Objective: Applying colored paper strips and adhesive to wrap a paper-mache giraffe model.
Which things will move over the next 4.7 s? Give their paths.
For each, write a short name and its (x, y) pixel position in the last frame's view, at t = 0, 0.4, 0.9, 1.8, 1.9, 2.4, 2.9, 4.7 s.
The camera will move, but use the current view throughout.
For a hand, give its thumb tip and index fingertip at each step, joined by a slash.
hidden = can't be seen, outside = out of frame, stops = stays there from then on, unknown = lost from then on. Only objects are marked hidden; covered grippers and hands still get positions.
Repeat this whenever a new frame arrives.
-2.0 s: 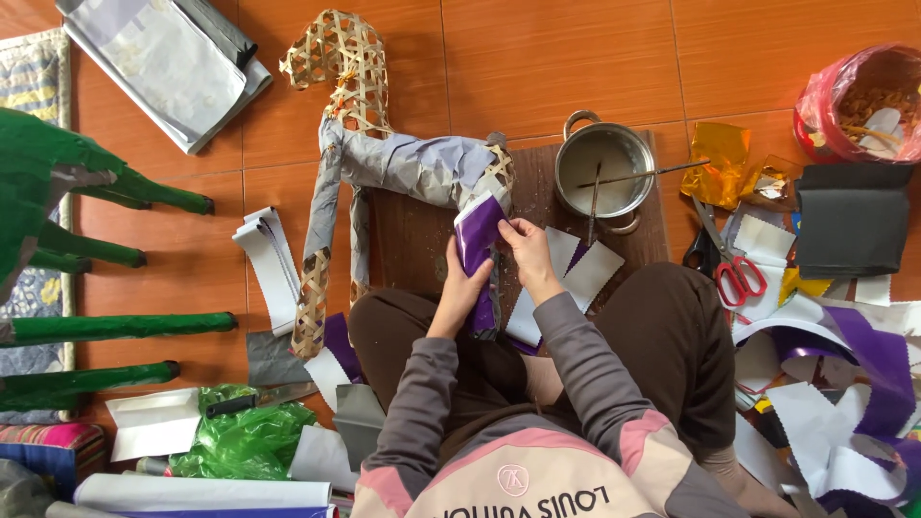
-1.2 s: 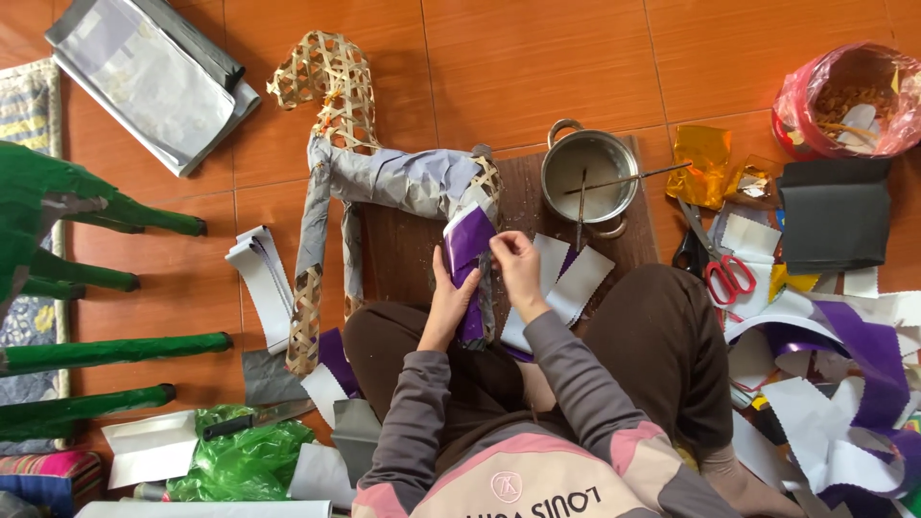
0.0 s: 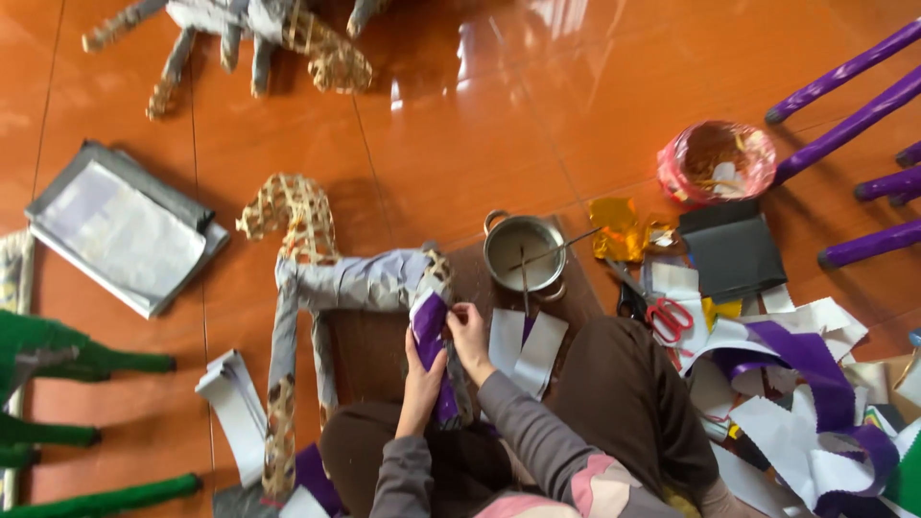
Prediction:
paper-mache giraffe model on a woven frame: (360, 283) (360, 288) (359, 285) (361, 279) (364, 279) (353, 279) (341, 274) (370, 230)
short glossy purple paper strip: (427, 328) (429, 333) (427, 335) (427, 340) (429, 340) (469, 253) stops
black paper sheet: (734, 253) (734, 253) (734, 253) (734, 253) (734, 253) (734, 253) (734, 253) (706, 239)
left hand: (444, 352)/(409, 324) (445, 355)/(409, 328) (444, 358)/(409, 330) (445, 383)/(441, 368) (447, 382)/(441, 366) (298, 483)/(304, 458) (199, 468)/(211, 442) unknown
right hand: (448, 309)/(448, 309) (448, 317)/(449, 314) (445, 314)/(443, 317) (445, 296)/(457, 282) (443, 291)/(460, 272) (551, 293)/(544, 291) (560, 284)/(554, 285) (675, 284)/(683, 279)

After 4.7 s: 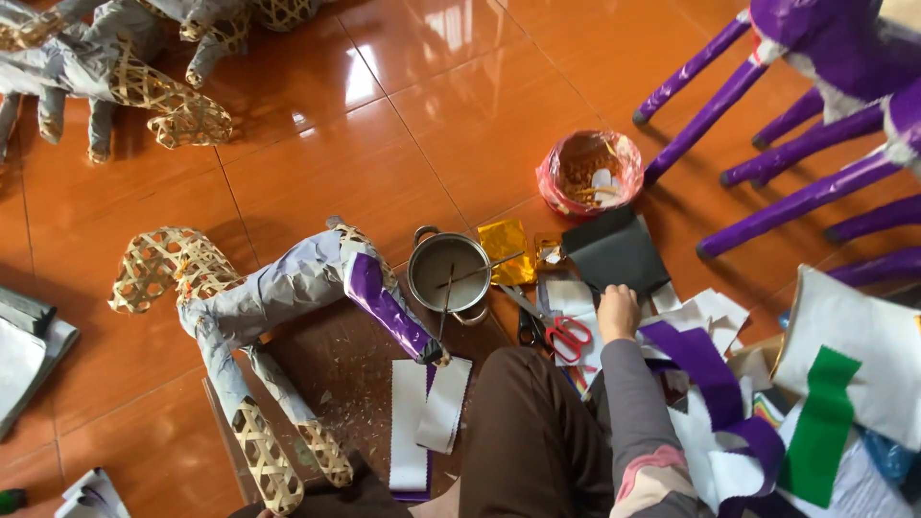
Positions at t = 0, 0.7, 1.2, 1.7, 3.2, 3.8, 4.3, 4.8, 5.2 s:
paper-mache giraffe model on a woven frame: (276, 291) (276, 291) (276, 291) (276, 291) (276, 291) (293, 299) (310, 305) stops
black paper sheet: (616, 255) (621, 275) (631, 260) (415, 464) (292, 484) (309, 474) (335, 472) (356, 467) (356, 458)
right hand: (600, 299)/(606, 293) (634, 273)/(643, 272) (668, 244)/(676, 244) outside (326, 466)/(325, 455) (312, 450)/(313, 436) (321, 449)/(323, 433) (321, 441)/(325, 431) (326, 432)/(324, 427)

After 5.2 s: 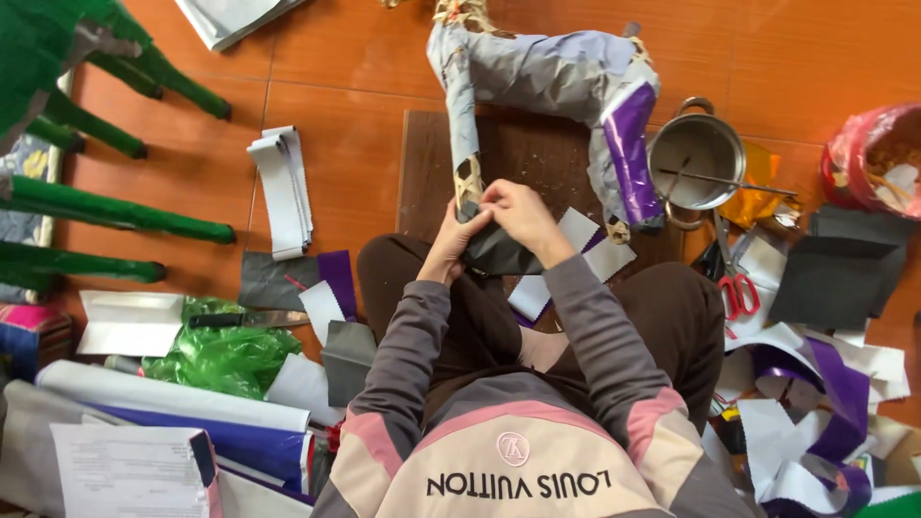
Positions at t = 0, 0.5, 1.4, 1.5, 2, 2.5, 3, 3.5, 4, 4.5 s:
paper-mache giraffe model on a woven frame: (532, 75) (522, 71) (524, 67) (525, 66) (553, 63) (547, 63) (534, 55) (524, 65) (568, 66) (568, 66)
black paper sheet: (497, 248) (500, 243) (489, 234) (485, 232) (489, 241) (480, 241) (464, 242) (453, 242) (511, 232) (511, 232)
long purple paper strip with white back: hidden hidden hidden hidden hidden hidden hidden (754, 323) (775, 323) (641, 276)
left hand: (487, 212)/(471, 191) (491, 211)/(482, 202) (486, 218)/(476, 201) (486, 216)/(476, 201) (479, 216)/(481, 207) (451, 200)/(461, 202) (444, 210)/(447, 191) (439, 216)/(441, 202) (468, 194)/(437, 173) (608, 296)/(617, 273)
right hand: (482, 210)/(483, 205) (496, 277)/(502, 282) (493, 246)/(496, 216) (495, 242)/(503, 213) (490, 226)/(490, 217) (462, 218)/(463, 206) (684, 301)/(675, 288) (744, 314)/(760, 312) (800, 328)/(824, 302) (608, 365)/(594, 339)

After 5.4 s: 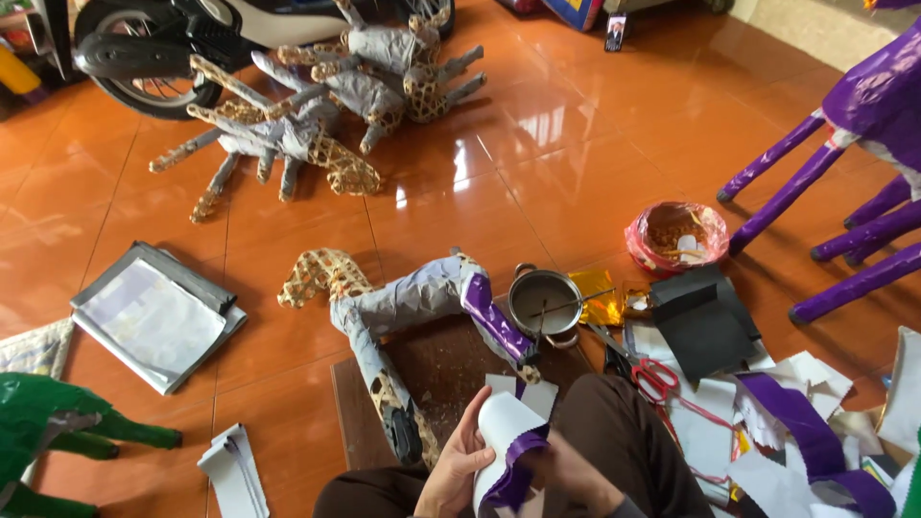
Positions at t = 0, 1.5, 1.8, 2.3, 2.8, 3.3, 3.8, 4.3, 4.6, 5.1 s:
long purple paper strip with white back: (509, 446) (518, 434) (629, 456) (565, 464) (561, 486) (614, 338) (693, 418) (661, 404) (655, 407) (583, 341)
left hand: (495, 449)/(488, 390) (471, 387)/(470, 366) (498, 411)/(501, 400) (536, 467)/(547, 468) (522, 493)/(515, 460) (437, 485)/(435, 474) (383, 471)/(381, 468) (381, 480)/(380, 478) (382, 479)/(381, 476) (393, 480)/(390, 476)
right hand: (520, 463)/(509, 439) (590, 507)/(574, 496) outside/(796, 516) (576, 456)/(570, 421) (559, 462)/(565, 460) (620, 323)/(625, 321) (536, 292)/(538, 287) (503, 307)/(516, 323) (513, 318)/(520, 323) (569, 310)/(561, 289)

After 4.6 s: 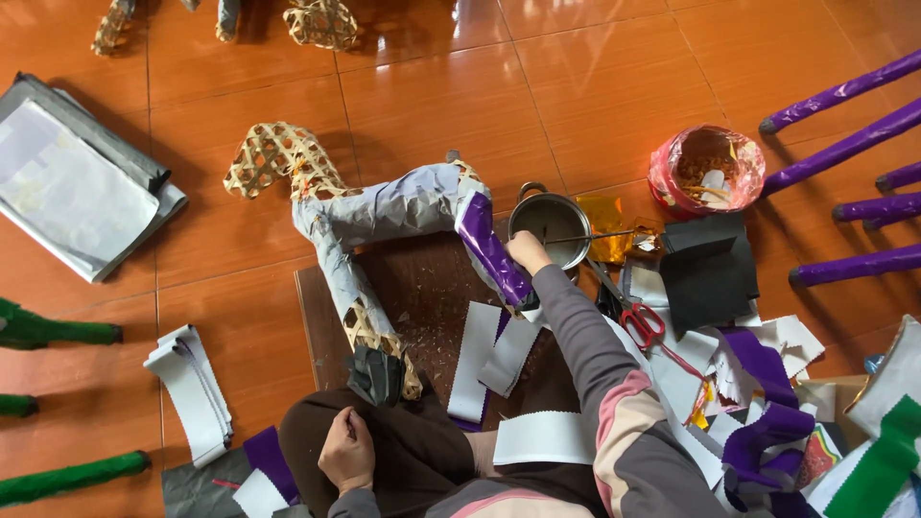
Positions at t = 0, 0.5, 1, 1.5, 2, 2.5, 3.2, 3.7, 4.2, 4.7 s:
paper-mache giraffe model on a woven frame: (381, 210) (381, 210) (381, 210) (400, 219) (395, 221) (389, 218) stops
black paper sheet: (376, 374) (376, 374) (378, 381) hidden hidden hidden (406, 398) stops
long purple paper strip with white back: (633, 353) (582, 292) (527, 392) (542, 396) (544, 404) (535, 398) (514, 357) (499, 361) stops
left hand: (351, 411)/(350, 407) (363, 412)/(360, 407) (391, 389)/(403, 372) (386, 377)/(394, 358) (346, 377)/(377, 368) (371, 394)/(378, 388) (373, 379)/(376, 377) (361, 384)/(371, 385) (372, 381)/(351, 370) (387, 365)/(388, 353)
right hand: (501, 246)/(508, 252) (573, 256)/(566, 230) (430, 391)/(409, 376) (400, 394)/(372, 375) (390, 404)/(368, 388) (387, 415)/(371, 382) (438, 357)/(438, 367) (429, 357)/(431, 359) (428, 357)/(428, 358) (426, 358)/(424, 358)

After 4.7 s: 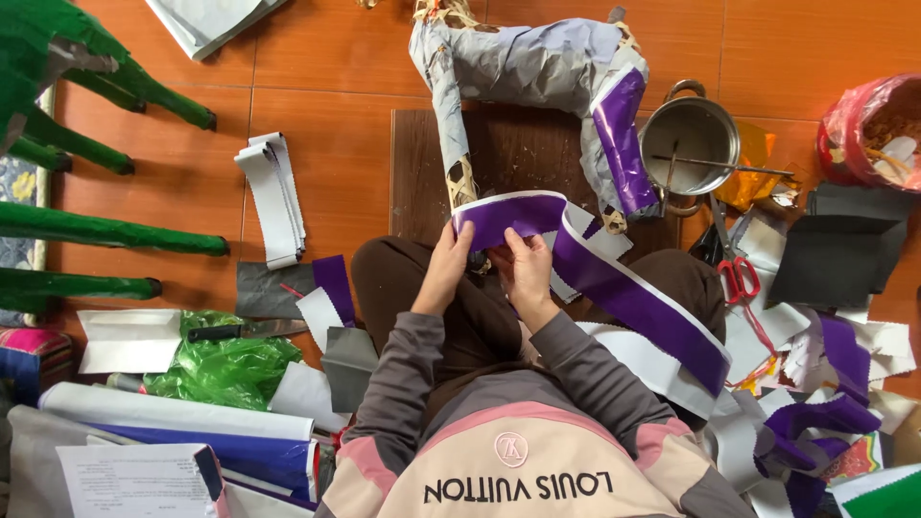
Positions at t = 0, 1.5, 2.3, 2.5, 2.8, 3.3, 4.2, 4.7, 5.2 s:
long purple paper strip with white back: (583, 259) (625, 309) (458, 86) (542, 101) (527, 178) (487, 192) (374, 115) (551, 162) (504, 176)
left hand: (469, 223)/(470, 213) (465, 222)/(471, 207) (527, 143)/(534, 97) (516, 194)/(491, 153) (483, 215)/(467, 203) (478, 218)/(457, 205) (394, 119)/(390, 99) (468, 198)/(416, 174) (471, 208)/(438, 186)
right hand: (510, 228)/(507, 228) (459, 213)/(458, 215) (457, 241)/(458, 219) (493, 205)/(483, 211) (487, 206)/(481, 207) (500, 206)/(492, 211) (441, 216)/(472, 163) (484, 192)/(475, 201) (476, 192)/(466, 196)

